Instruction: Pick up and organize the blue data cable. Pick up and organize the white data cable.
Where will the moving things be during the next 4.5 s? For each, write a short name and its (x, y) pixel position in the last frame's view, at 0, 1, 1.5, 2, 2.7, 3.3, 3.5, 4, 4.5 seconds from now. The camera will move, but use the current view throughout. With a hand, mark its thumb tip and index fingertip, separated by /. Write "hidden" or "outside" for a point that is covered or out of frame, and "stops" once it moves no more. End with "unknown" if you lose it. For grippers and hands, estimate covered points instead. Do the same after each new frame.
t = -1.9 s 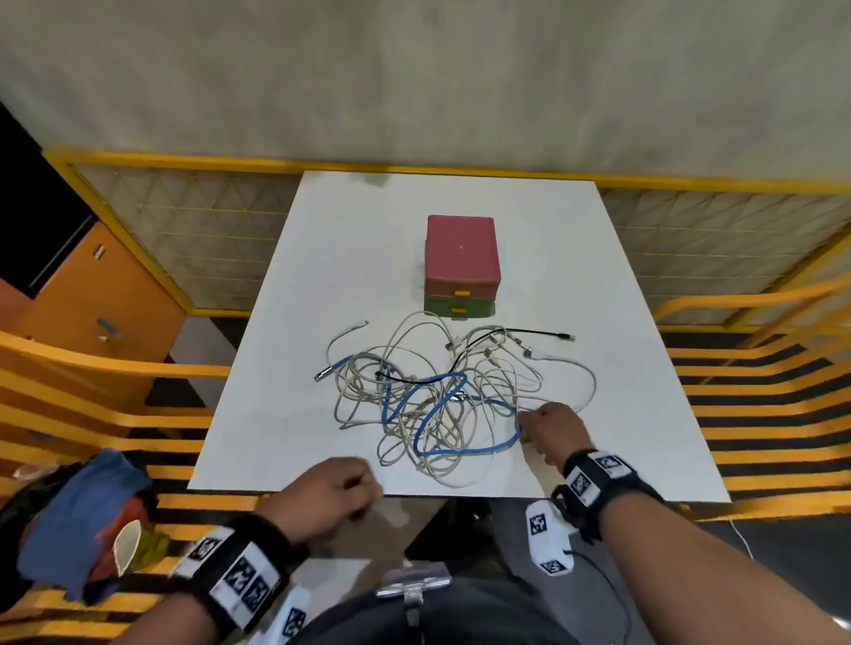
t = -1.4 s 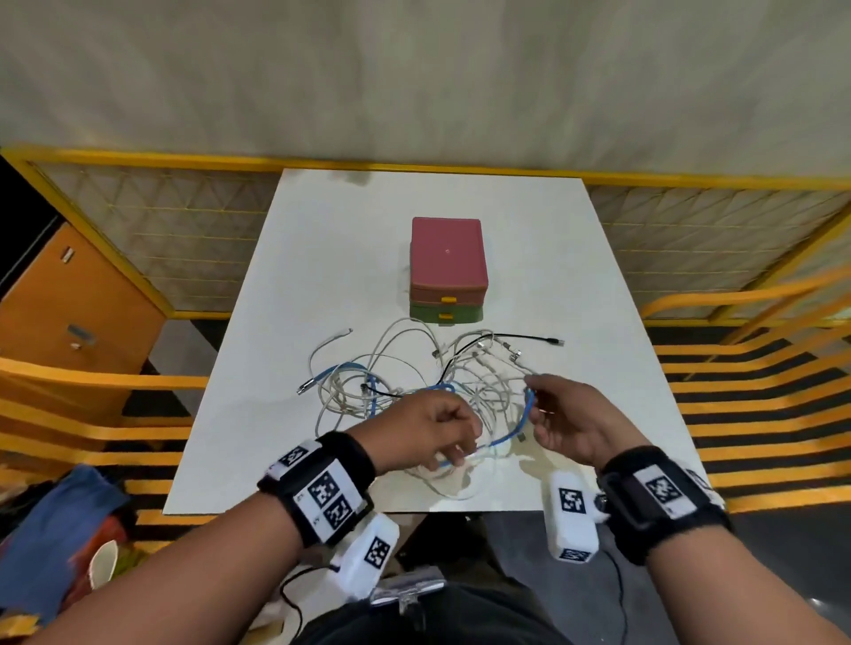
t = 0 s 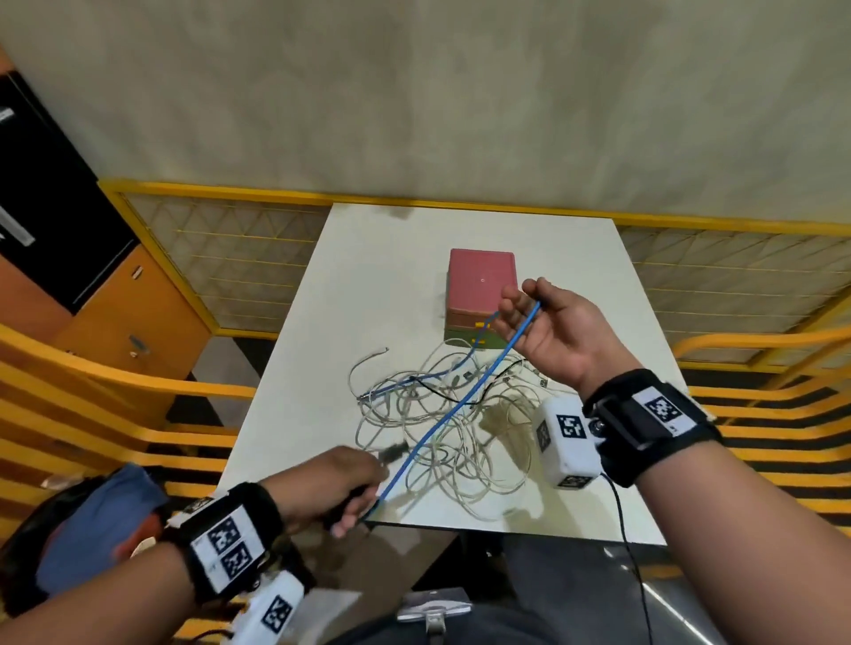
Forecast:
blue data cable: (465, 396) (455, 460) (438, 485) (394, 470) (452, 427) (496, 432) (500, 437) (469, 446) (437, 457)
white data cable: (603, 413) (603, 413) (603, 413) (603, 413) (557, 398) (539, 322) (522, 338) (486, 364) (473, 407)
left hand: (387, 467)/(369, 495) (392, 490)/(372, 482) (456, 438)/(448, 423) (416, 341)/(429, 352) (456, 304)/(482, 333) (512, 299)/(548, 315) (501, 297)/(536, 309) (447, 294)/(475, 319) (387, 493)/(361, 530)
right hand: (537, 283)/(527, 290) (499, 314)/(485, 313) (464, 370)/(451, 377) (467, 537)/(448, 523) (589, 404)/(594, 400) (523, 316)/(533, 324) (499, 346)/(500, 343) (499, 372)/(473, 418) (519, 334)/(509, 334)

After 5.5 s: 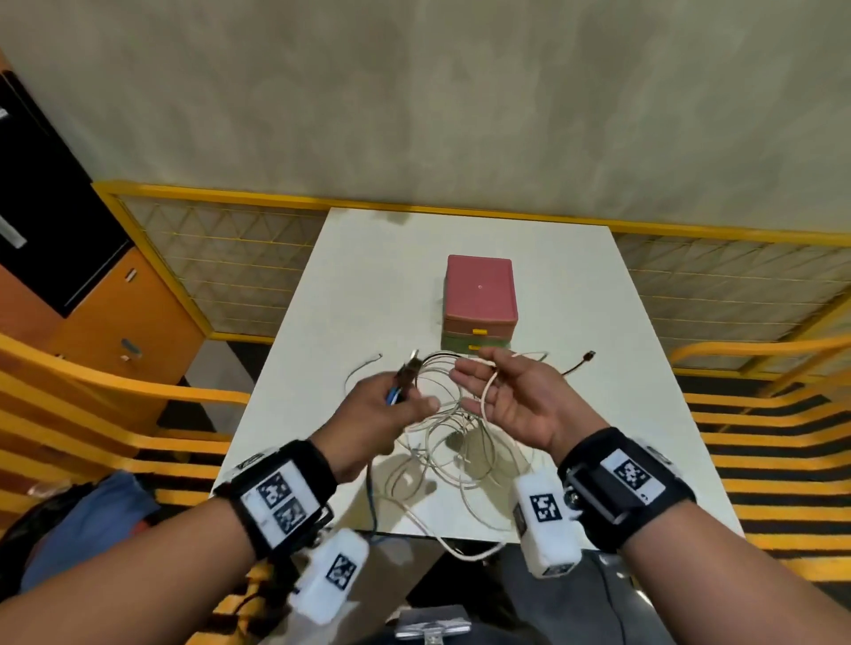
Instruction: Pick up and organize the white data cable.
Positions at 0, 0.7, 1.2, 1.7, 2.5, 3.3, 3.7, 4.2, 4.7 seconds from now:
blue data cable: (370, 489) (365, 487) (391, 437) (416, 425) (465, 400) (452, 463) (342, 558) (458, 378) (392, 493)
white data cable: (459, 548) (463, 549) (418, 546) (449, 440) hidden hidden hidden hidden hidden
white data cable: hidden hidden (555, 429) (558, 409) (523, 339) (467, 433) (473, 427) (455, 475) (471, 438)
left hand: (437, 402)/(416, 403) (414, 377)/(417, 381) (413, 292)/(445, 308) (434, 296)/(462, 314) (521, 282)/(545, 297) (483, 312)/(480, 358) (415, 514)/(376, 543) (486, 393)/(479, 388) (414, 534)/(404, 512)
right hand: (492, 352)/(480, 351) (485, 445)/(484, 465) (481, 566)/(464, 551) (570, 444)/(585, 445) (534, 309)/(533, 291) (469, 370)/(463, 393) (497, 361)/(491, 366) (478, 368)/(453, 363) (478, 370)/(472, 371)

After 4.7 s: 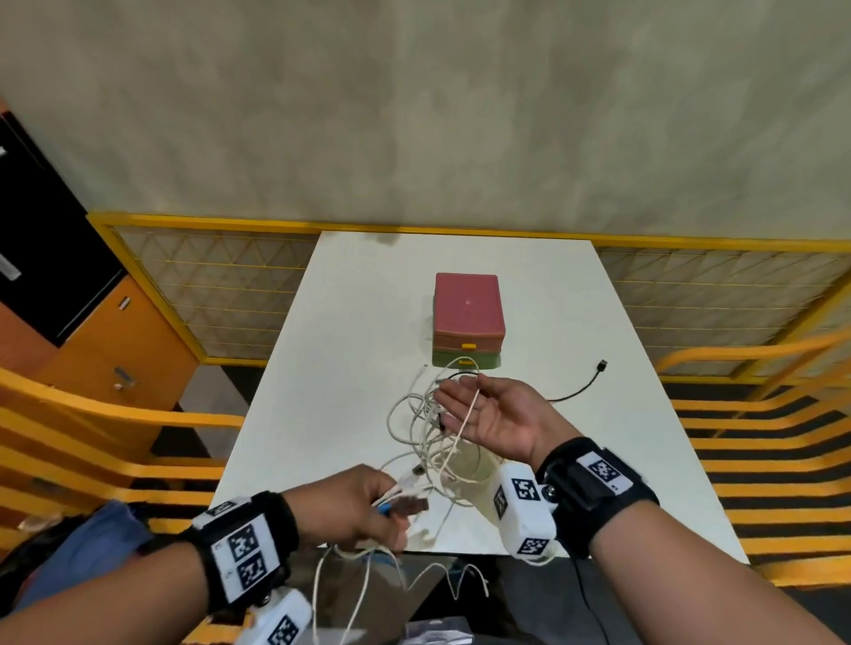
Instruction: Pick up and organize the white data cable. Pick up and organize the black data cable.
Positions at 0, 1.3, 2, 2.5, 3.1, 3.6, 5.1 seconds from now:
blue data cable: (384, 507) (382, 474) (396, 511) (369, 506) (389, 512) (333, 537) (473, 390)
white data cable: (455, 446) (449, 503) (432, 508) (433, 443) (450, 533) (447, 508) hidden
black data cable: (565, 396) (565, 396) (565, 396) (565, 396) (565, 396) (565, 396) (563, 377)
left hand: (407, 548)/(396, 525) (404, 503)/(397, 497) (451, 444)/(445, 440) (388, 544)/(371, 528) (455, 451)/(447, 451) (415, 494)/(393, 491) (494, 312)/(505, 337)
right hand: (466, 383)/(460, 384) (465, 387)/(461, 383) (444, 386)/(435, 391) (452, 391)/(445, 393) (464, 385)/(455, 394) (462, 387)/(452, 388) (607, 370)/(611, 377)

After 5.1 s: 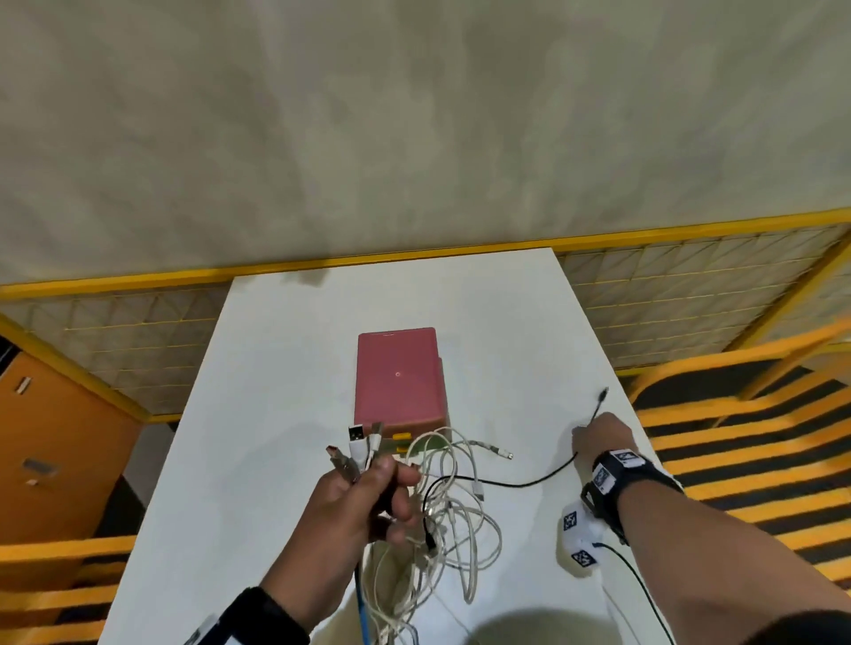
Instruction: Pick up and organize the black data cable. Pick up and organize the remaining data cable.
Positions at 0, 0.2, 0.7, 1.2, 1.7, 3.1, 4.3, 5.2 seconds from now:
blue data cable: (362, 612) (370, 612) outside outside outside outside outside outside
black data cable: (519, 484) (512, 505) (309, 506) outside outside outside outside hidden
white data cable: hidden hidden hidden hidden hidden (438, 559) outside outside
left hand: (395, 455)/(417, 486) (399, 450)/(427, 472) (368, 455)/(418, 458) (272, 506)/(311, 521) (280, 602)/(305, 634) (241, 634)/outside (273, 514)/(344, 501) outside
right hand: (580, 432)/(587, 439) (555, 429)/(555, 435) (372, 520)/(373, 529) (329, 576)/(325, 604) (371, 548)/(351, 555) (479, 539)/(461, 534) (294, 554)/(282, 558) (402, 523)/(419, 499)

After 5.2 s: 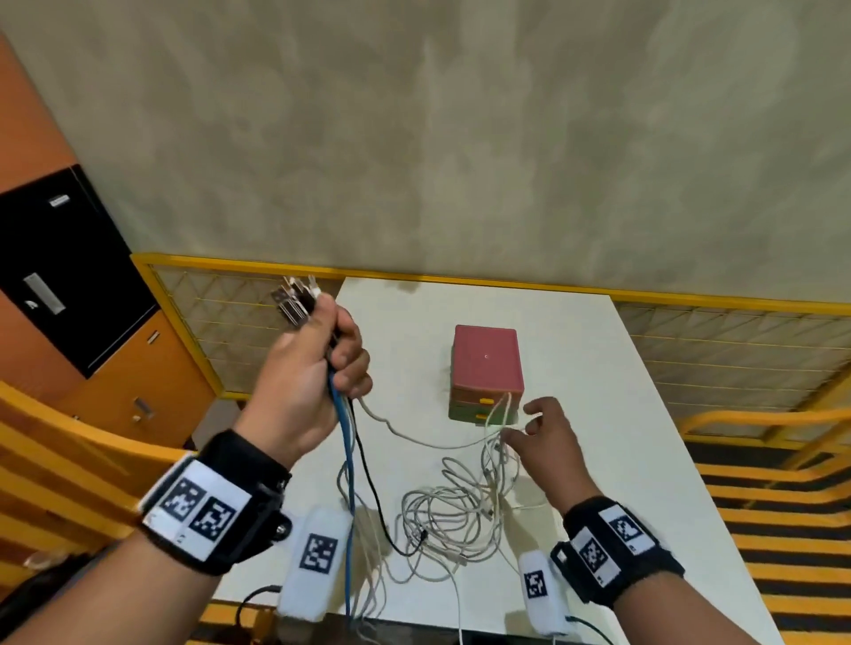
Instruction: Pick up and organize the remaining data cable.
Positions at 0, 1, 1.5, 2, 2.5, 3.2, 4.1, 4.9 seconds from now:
blue data cable: (348, 459) (346, 578) (398, 551) (371, 586) (403, 532) (324, 617) (389, 525) (432, 492)
black data cable: (372, 492) (414, 576) (433, 545) (442, 553) (445, 560) (439, 568) (415, 533) (478, 513)
white data cable: (439, 446) (484, 450) (467, 464) (472, 484) (453, 505) (476, 567) (479, 607) hidden
white data cable: hidden hidden hidden hidden hidden hidden (480, 490) (507, 445)
left hand: (322, 291)/(345, 328) (420, 457)/(407, 497) (465, 450)/(458, 447) (396, 619)/(382, 622) (468, 450)/(460, 443) (406, 607)/(397, 599) (438, 383)/(463, 413) (452, 383)/(480, 385)
right hand: (505, 432)/(520, 418) (502, 389)/(486, 394) (463, 400)/(450, 406) (498, 395)/(483, 395) (456, 421)/(437, 415) (483, 450)/(476, 451) (512, 480)/(519, 491) (515, 395)/(522, 405)

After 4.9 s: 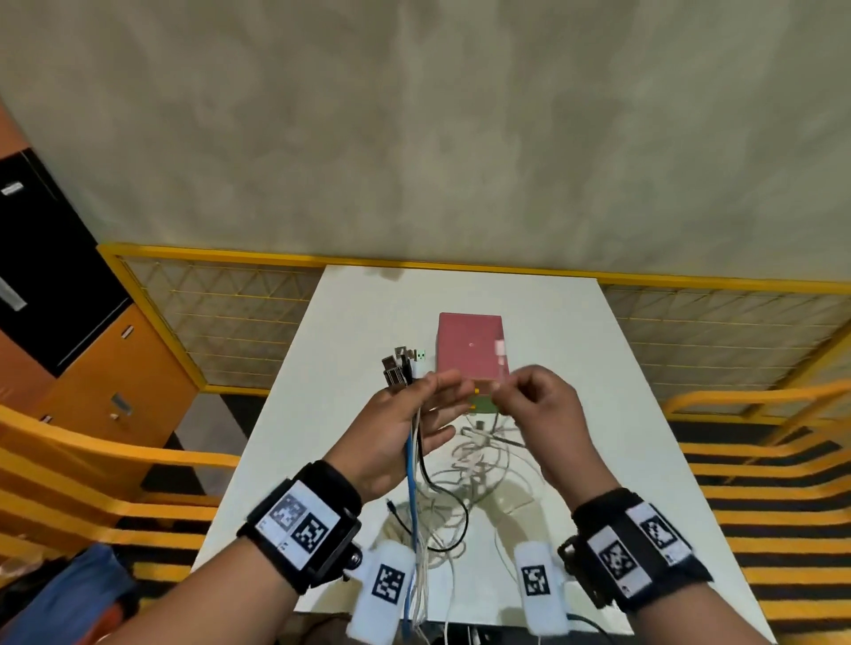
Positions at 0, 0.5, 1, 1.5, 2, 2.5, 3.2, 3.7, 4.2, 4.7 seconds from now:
blue data cable: (411, 492) (436, 487) (425, 495) (350, 552) (394, 414) (373, 574) (388, 606) (364, 584) (389, 585) (334, 529)
black data cable: (459, 512) (462, 508) (453, 544) (417, 572) (435, 527) (417, 534) (432, 580) (430, 562) (430, 569) (377, 514)
white data cable: (489, 439) (447, 460) (438, 439) (441, 456) (421, 491) (474, 503) (474, 511) (454, 516) (459, 538) (450, 592)
left hand: (431, 376)/(460, 378) (450, 368)/(480, 366) (434, 379)/(458, 386) (385, 562)/(377, 599) (437, 414)/(427, 403) (412, 621)/(411, 608) (460, 536)/(452, 519) (436, 477)/(420, 485) (457, 492)/(453, 483) (340, 374)/(373, 393)
right hand: (497, 387)/(505, 397) (453, 394)/(450, 405) (441, 441)/(430, 451) (465, 387)/(456, 390) (434, 398)/(413, 402) (486, 382)/(482, 376) (481, 401)/(466, 401) (480, 398)/(471, 399) (472, 393)/(459, 394) (461, 644)/(458, 643)

